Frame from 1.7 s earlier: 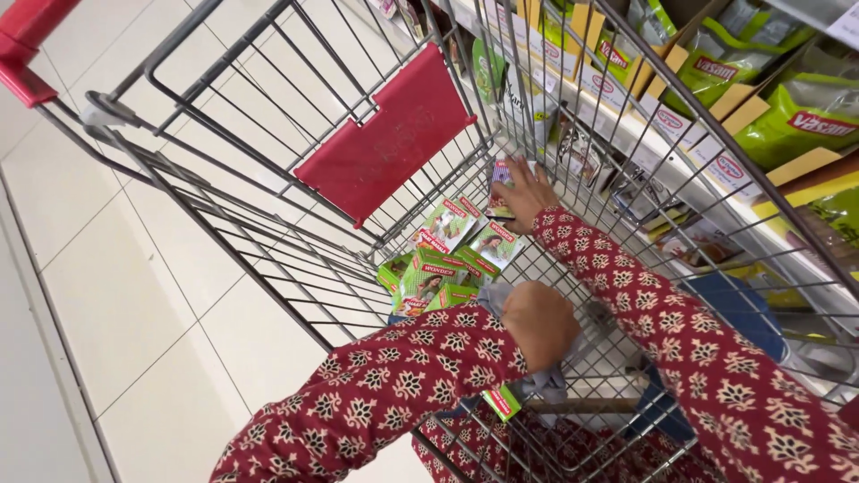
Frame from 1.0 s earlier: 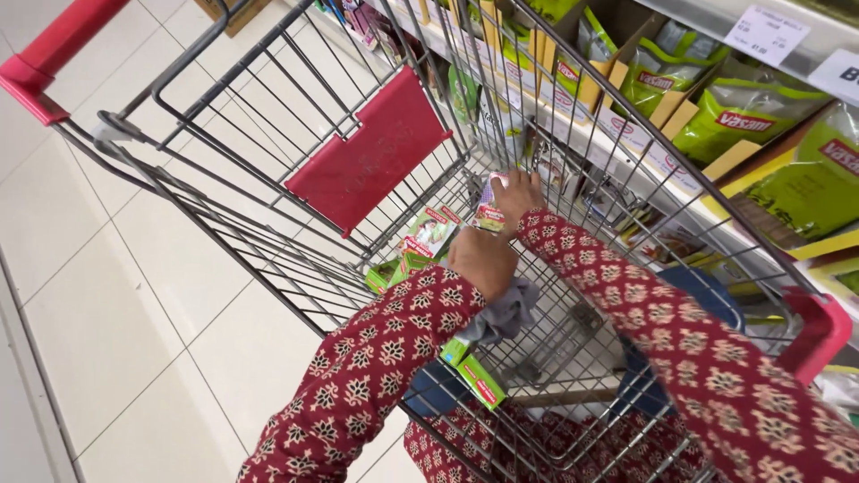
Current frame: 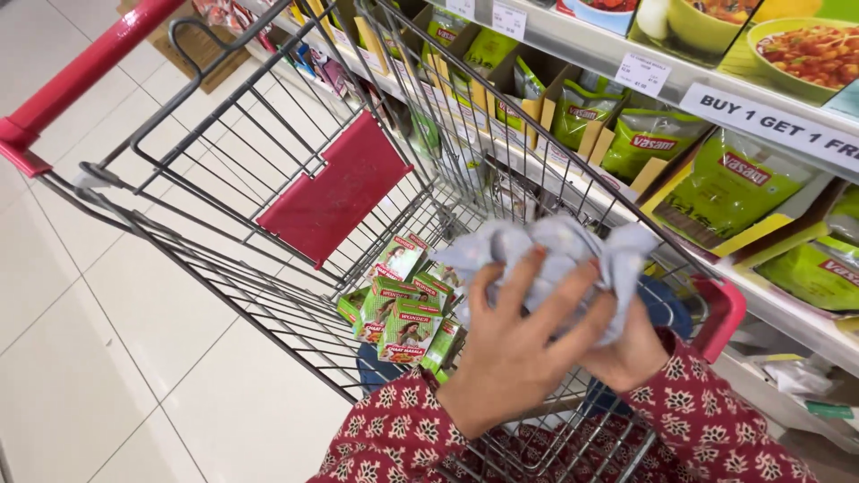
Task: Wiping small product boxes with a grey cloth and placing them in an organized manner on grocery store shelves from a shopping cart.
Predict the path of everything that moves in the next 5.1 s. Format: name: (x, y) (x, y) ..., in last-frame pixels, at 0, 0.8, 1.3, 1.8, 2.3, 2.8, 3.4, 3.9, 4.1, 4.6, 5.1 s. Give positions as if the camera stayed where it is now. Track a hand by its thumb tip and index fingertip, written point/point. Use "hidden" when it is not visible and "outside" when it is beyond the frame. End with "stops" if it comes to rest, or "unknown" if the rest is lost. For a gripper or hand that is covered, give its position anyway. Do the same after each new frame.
grey cloth: (557, 258) (540, 298) (564, 267) (578, 280) (514, 319) (502, 439) (504, 435) (647, 439) stops
purple panipuri masala box: (509, 255) (558, 320) (569, 288) (566, 295) (562, 302) (579, 316) (603, 300) (662, 206) (798, 12) hidden outside
left hand: (574, 330)/(598, 291) (535, 286)/(526, 252) (557, 325)/(560, 269) (583, 332)/(610, 284) (503, 275)/(500, 242) (519, 288)/(526, 298) (548, 353)/(557, 367) (603, 251)/(586, 187) (668, 109)/(668, 41) outside outside
right hand: (611, 258)/(546, 248) (585, 290)/(533, 279) (587, 318)/(578, 241) (550, 328)/(572, 267) (544, 322)/(577, 288) (628, 285)/(572, 258) (681, 279)/(641, 259) (684, 197)/(689, 136) (803, 90)/outside outside outside

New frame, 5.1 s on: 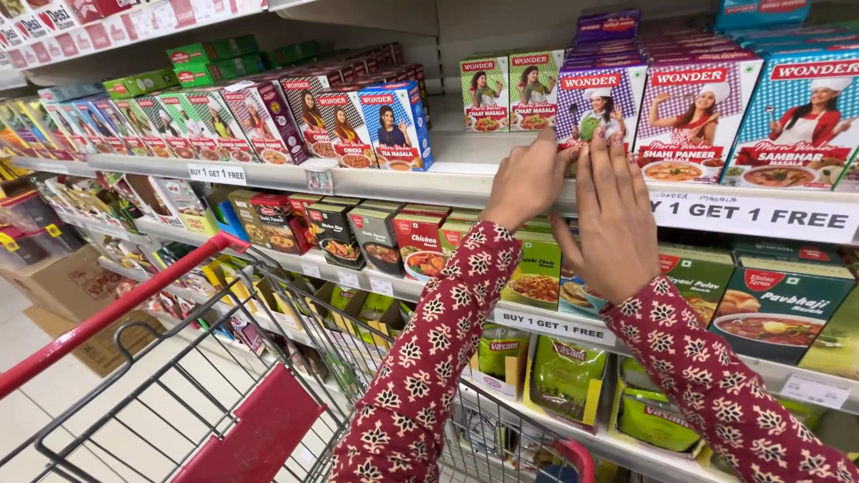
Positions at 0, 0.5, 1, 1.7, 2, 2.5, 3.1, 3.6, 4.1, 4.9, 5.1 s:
grey cloth: outside outside outside outside outside outside (317, 446) (271, 471) (267, 468) outside (322, 463)
purple panipuri masala box: (599, 113) (599, 134) hidden hidden hidden hidden hidden hidden hidden hidden hidden
green chaat masala box: outside outside outside outside outside outside (421, 473) (414, 482) (398, 480) (402, 431) outside
left hand: (573, 148)/(556, 139) (518, 223)/(497, 199) outside outside/(380, 453) unknown
right hand: (553, 215)/(587, 148) (543, 278)/(546, 241) outside (410, 476)/outside outside outside (441, 419)/(428, 413) (417, 469)/(409, 447) outside/(391, 448) (447, 380)/(398, 411) (441, 401)/(404, 408)

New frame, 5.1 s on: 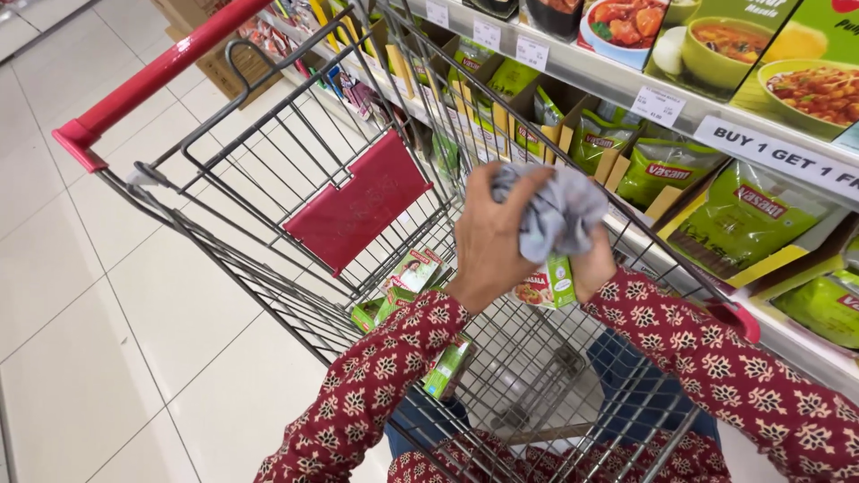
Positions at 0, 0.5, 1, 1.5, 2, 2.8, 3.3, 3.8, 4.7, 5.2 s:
grey cloth: (557, 211) (582, 293) (477, 212) (482, 190) (482, 269) (477, 323) (485, 290) (469, 294) hidden hidden
green chaat masala box: (548, 275) (552, 220) (568, 218) (556, 233) (586, 209) (559, 229) (569, 198) (554, 213) hidden outside
left hand: (560, 235)/(553, 179) (584, 297)/(608, 273) (499, 224)/(491, 173) (501, 192)/(472, 177) (522, 233)/(517, 218) (548, 257)/(561, 297) (516, 243)/(522, 277) (493, 248)/(478, 214) outside outside
right hand: (590, 192)/(535, 192) (609, 169)/(532, 191) (617, 159)/(554, 169) (588, 173)/(551, 190) (656, 164)/(625, 158) (615, 169)/(569, 184) (637, 162)/(594, 161) (590, 176)/(570, 157) outside outside

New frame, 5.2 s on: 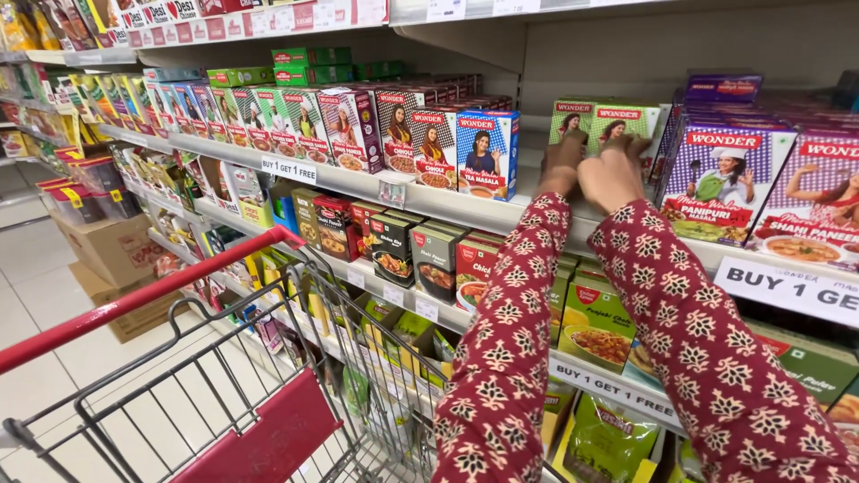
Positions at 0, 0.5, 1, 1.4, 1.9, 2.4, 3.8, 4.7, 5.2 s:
grey cloth: hidden hidden hidden outside outside (351, 455) outside outside outside
green chaat masala box: (625, 138) (645, 146) (654, 199) stops
left hand: (591, 136)/(579, 136) (602, 164)/(603, 152) (595, 156)/(596, 159) (433, 417)/(435, 409) outside (344, 444)/(347, 435) outside/(414, 459) outside outside
right hand: (590, 163)/(625, 137) (602, 163)/(650, 138) (592, 185)/(611, 131) outside outside outside outside (491, 450)/(475, 454) (489, 444)/(466, 452)

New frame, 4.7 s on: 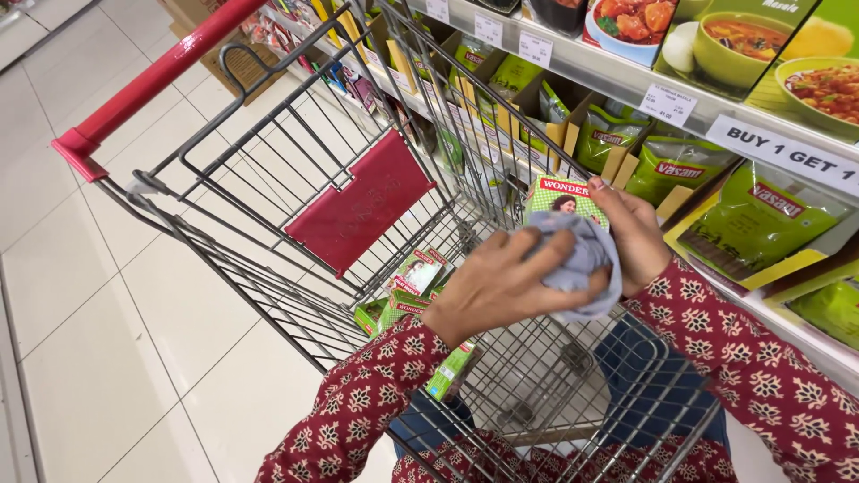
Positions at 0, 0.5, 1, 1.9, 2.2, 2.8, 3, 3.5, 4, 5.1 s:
grey cloth: (580, 262) (550, 262) (527, 337) (506, 359) (492, 300) (509, 343) stops
green chaat masala box: (564, 221) (573, 222) (565, 258) (588, 245) (581, 246) (602, 175) outside hidden outside outside
left hand: (558, 277)/(602, 286) (560, 294)/(563, 246) (511, 211)/(550, 218) (522, 234)/(570, 285) (519, 244)/(521, 264) (559, 212)/(557, 155) (619, 83)/(617, 9) outside outside outside
right hand: (599, 183)/(576, 188) (599, 176)/(565, 186) (597, 190)/(551, 199) (645, 217)/(616, 184) (612, 223)/(607, 187) (636, 148)/(661, 85) (735, 78)/outside outside outside outside

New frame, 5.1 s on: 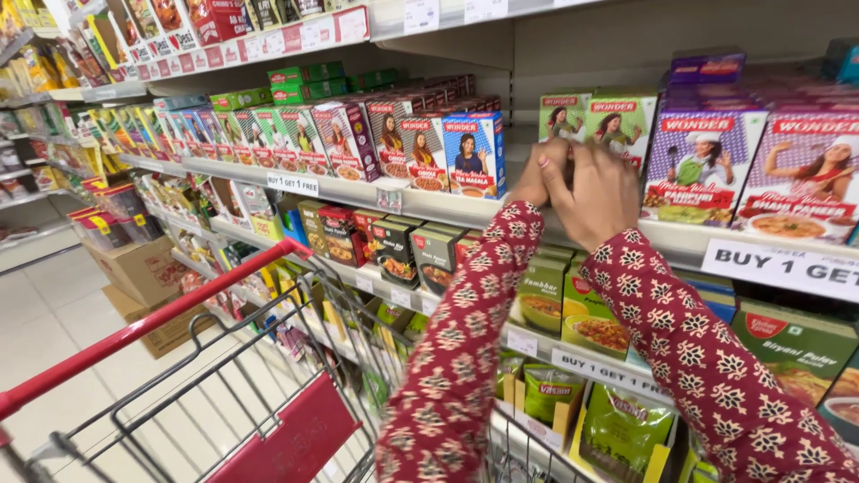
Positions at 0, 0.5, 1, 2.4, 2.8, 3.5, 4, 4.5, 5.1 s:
grey cloth: outside outside outside (338, 465) outside outside outside outside outside
green chaat masala box: hidden hidden hidden outside (421, 482) outside (457, 481) (470, 482) outside
left hand: (570, 160)/(569, 150) (465, 366)/(462, 355) outside (353, 436)/(348, 417) outside outside/(440, 458) outside outside outside/(448, 479)
right hand: (545, 165)/(575, 163) (459, 462)/(462, 455) outside outside outside/(451, 477) (471, 462)/(456, 461) (478, 452)/(461, 459) (482, 452)/(462, 465) (474, 451)/(447, 461)

